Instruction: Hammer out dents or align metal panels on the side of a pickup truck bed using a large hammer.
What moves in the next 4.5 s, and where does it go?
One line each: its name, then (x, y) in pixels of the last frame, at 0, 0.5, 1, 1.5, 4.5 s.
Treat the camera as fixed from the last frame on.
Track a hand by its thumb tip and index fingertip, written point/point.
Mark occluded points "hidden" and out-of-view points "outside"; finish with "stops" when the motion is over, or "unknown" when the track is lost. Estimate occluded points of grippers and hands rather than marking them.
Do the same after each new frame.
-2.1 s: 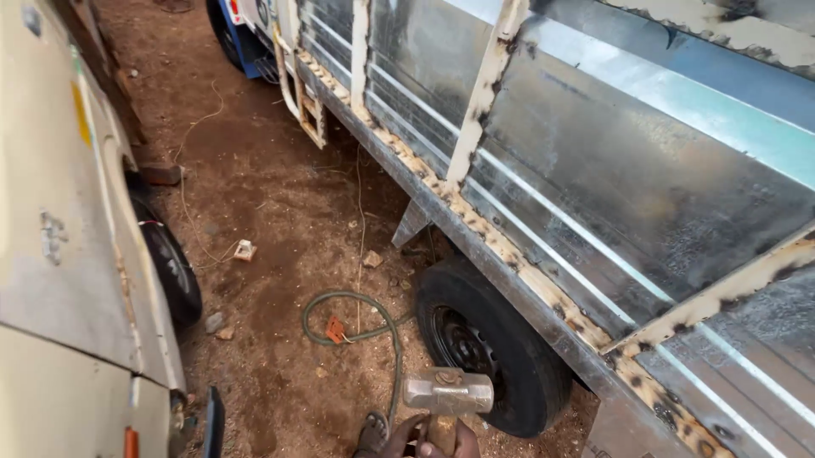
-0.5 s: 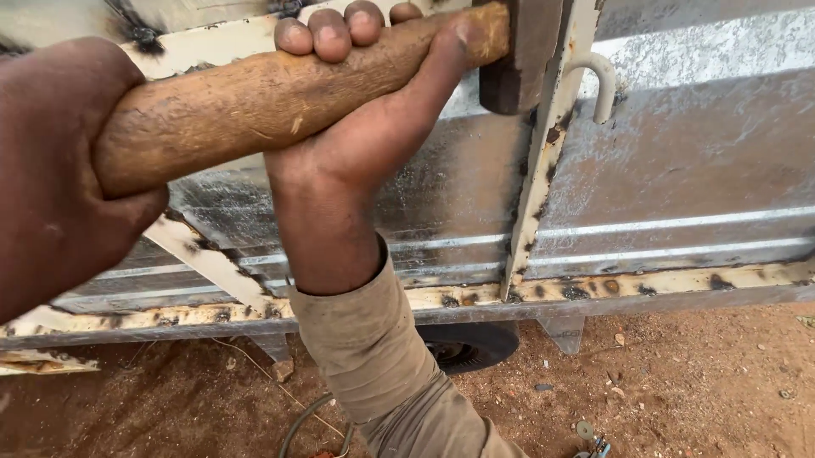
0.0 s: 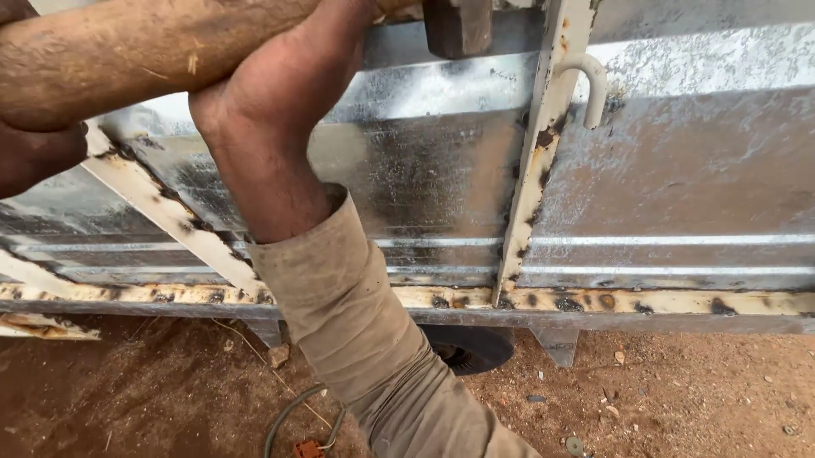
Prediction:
sledgehammer with wooden handle: (255, 19) (344, 84) (242, 35) (262, 96) outside
left hand: outside (116, 158)/(135, 133) (118, 197)/(104, 146) (70, 210)/(56, 162) outside

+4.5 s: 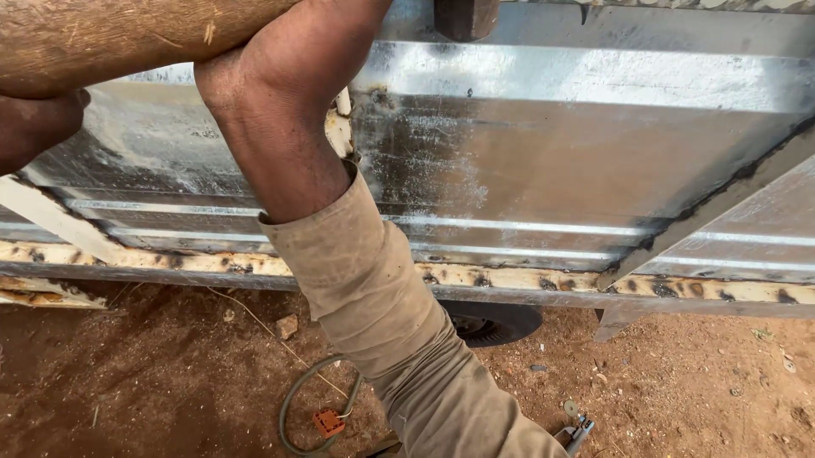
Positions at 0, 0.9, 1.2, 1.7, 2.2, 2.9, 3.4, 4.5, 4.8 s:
sledgehammer with wooden handle: (229, 15) (331, 119) (370, 159) (278, 37) outside outside outside outside (215, 20)

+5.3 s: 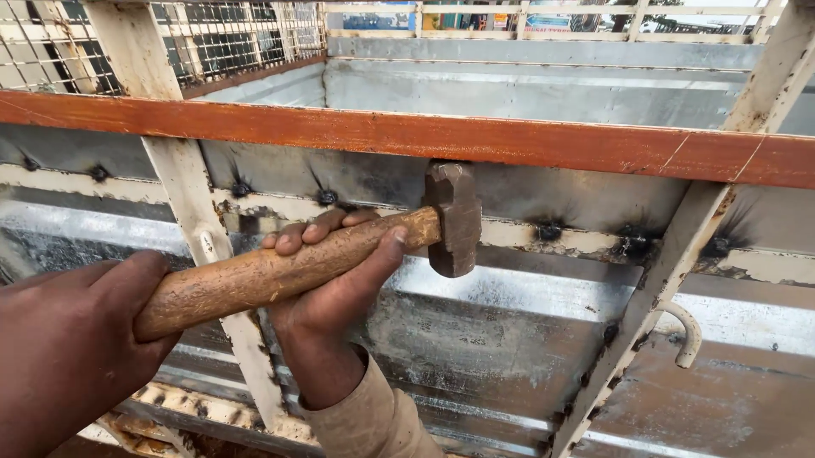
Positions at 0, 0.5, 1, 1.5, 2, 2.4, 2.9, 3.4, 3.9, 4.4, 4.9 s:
sledgehammer with wooden handle: (337, 252) (311, 282) (268, 322) (235, 258) (235, 236) (249, 230) (236, 229) (235, 227) (250, 215) (280, 213) (285, 214)
left hand: (184, 336)/(165, 301) (192, 439)/(181, 406) outside/(333, 451) (239, 284)/(294, 275) (276, 225)/(320, 229) (276, 232)/(305, 219) (237, 218)/(275, 214) (254, 227)/(290, 217) (249, 210)/(293, 228) (274, 218)/(314, 218) (282, 212)/(324, 240)
right hand: (405, 239)/(353, 223) (298, 289)/(268, 274) (222, 350)/(259, 304) (251, 322)/(259, 251) (275, 298)/(281, 244) (274, 298)/(269, 240) (286, 267)/(301, 235) (295, 265)/(320, 244) (271, 263)/(282, 220) (301, 262)/(322, 227) (303, 266)/(324, 231)

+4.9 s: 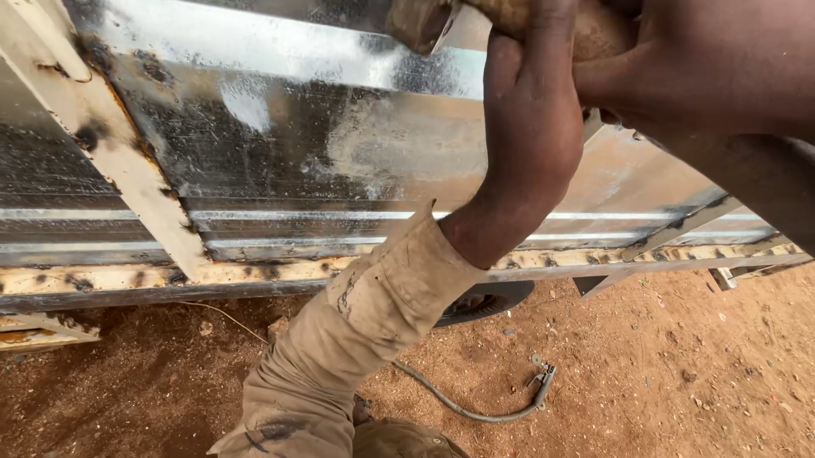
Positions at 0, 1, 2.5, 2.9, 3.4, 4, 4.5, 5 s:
sledgehammer with wooden handle: (507, 13) (539, 20) (611, 57) (627, 36) (444, 375) outside outside outside
left hand: (553, 5)/(582, 55) (598, 12)/(616, 53) (657, 43)/(686, 88) (663, 46)/(688, 74) (462, 400)/(467, 371) outside outside outside
right hand: (550, 93)/(569, 43) (571, 99)/(587, 29) (649, 120)/(674, 61) (647, 105)/(675, 54) unknown

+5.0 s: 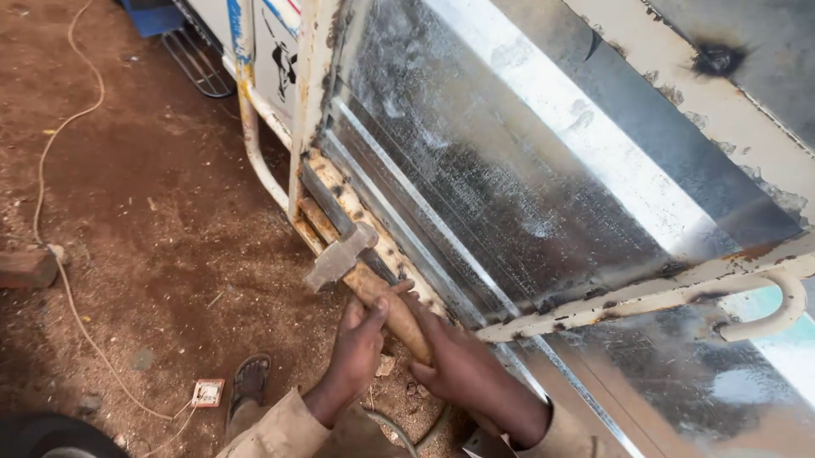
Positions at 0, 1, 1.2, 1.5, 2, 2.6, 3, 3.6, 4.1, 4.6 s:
sledgehammer with wooden handle: (378, 295) outside outside (515, 5) outside (457, 36) (489, 72) (556, 54) (551, 115) (612, 75)
left hand: (384, 302)/(395, 287) outside outside outside/(499, 17) outside outside/(486, 8) (493, 21)/(505, 28) (548, 36)/(551, 55) (568, 75)/(575, 84) (613, 103)/(616, 95)
right hand: (405, 368)/(409, 296) (544, 89)/outside (534, 99)/outside (561, 135)/(588, 45) (526, 118)/(550, 18) (518, 163)/(548, 67) (549, 203)/(582, 112) (565, 184)/(615, 107) (609, 242)/(648, 165) (609, 198)/(657, 117)

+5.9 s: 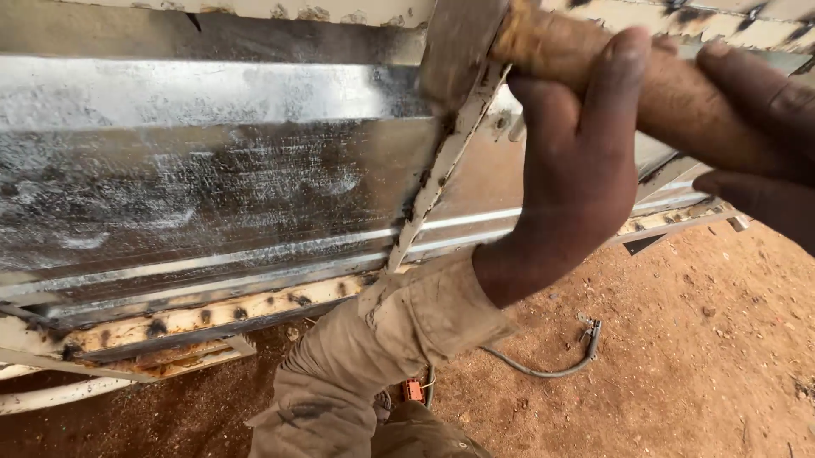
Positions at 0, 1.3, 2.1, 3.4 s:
sledgehammer with wooden handle: (573, 53) (313, 410) outside (294, 434)
left hand: (617, 75)/(617, 77) (333, 400)/(313, 388) outside (280, 412)/(282, 408)
right hand: (694, 191)/(704, 84) (426, 386)/(391, 351) (302, 123)/outside outside/(382, 442)

